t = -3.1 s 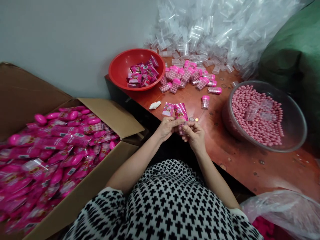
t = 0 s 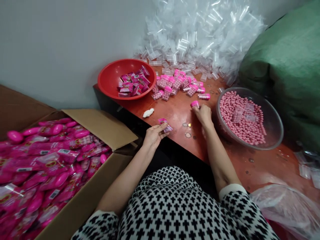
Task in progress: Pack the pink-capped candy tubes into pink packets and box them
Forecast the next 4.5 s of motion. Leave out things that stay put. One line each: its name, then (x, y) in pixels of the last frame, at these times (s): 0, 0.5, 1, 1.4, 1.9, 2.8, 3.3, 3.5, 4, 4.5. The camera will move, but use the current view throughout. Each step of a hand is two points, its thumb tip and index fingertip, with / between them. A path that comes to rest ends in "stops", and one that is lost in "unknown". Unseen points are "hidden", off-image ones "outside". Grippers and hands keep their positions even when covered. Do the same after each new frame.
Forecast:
pink candy packet: (166, 125) (161, 122) (170, 120) (177, 120) (181, 120) (175, 120) (181, 121) (180, 122) (179, 127) (47, 190)
pink-capped candy tube: (195, 107) (175, 131) (178, 131) (178, 133) (178, 132) (175, 132) (178, 131) (176, 132) (176, 131) (139, 136)
left hand: (167, 122)/(166, 125) (164, 118)/(165, 119) (176, 121)/(174, 121) (180, 124)/(178, 129) (183, 126)/(180, 130) (177, 123)/(174, 128) (178, 121)/(176, 125) (179, 122)/(178, 126) (176, 126)/(176, 129) (136, 136)/(145, 134)
right hand: (194, 106)/(198, 110) (175, 133)/(176, 132) (177, 132)/(178, 131) (179, 132)/(179, 132) (177, 134)/(177, 133) (180, 132)/(180, 130) (179, 134)/(180, 133) (178, 135)/(179, 134) (179, 133)/(182, 133) (160, 134)/(164, 133)

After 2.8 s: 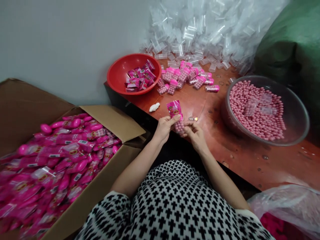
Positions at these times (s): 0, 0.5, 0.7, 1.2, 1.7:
pink candy packet: (174, 110) (178, 110) (176, 111) (177, 116) (142, 125)
pink-capped candy tube: (179, 125) (182, 124) (181, 125) (180, 124) (138, 131)
left hand: (181, 116)/(179, 122) (182, 114)/(181, 119) (183, 115)/(183, 119) (180, 119)/(181, 123) (140, 128)/(149, 127)
right hand: (185, 125)/(185, 124) (183, 127)/(185, 126) (182, 128)/(184, 127) (183, 126)/(187, 126) (164, 127)/(168, 127)

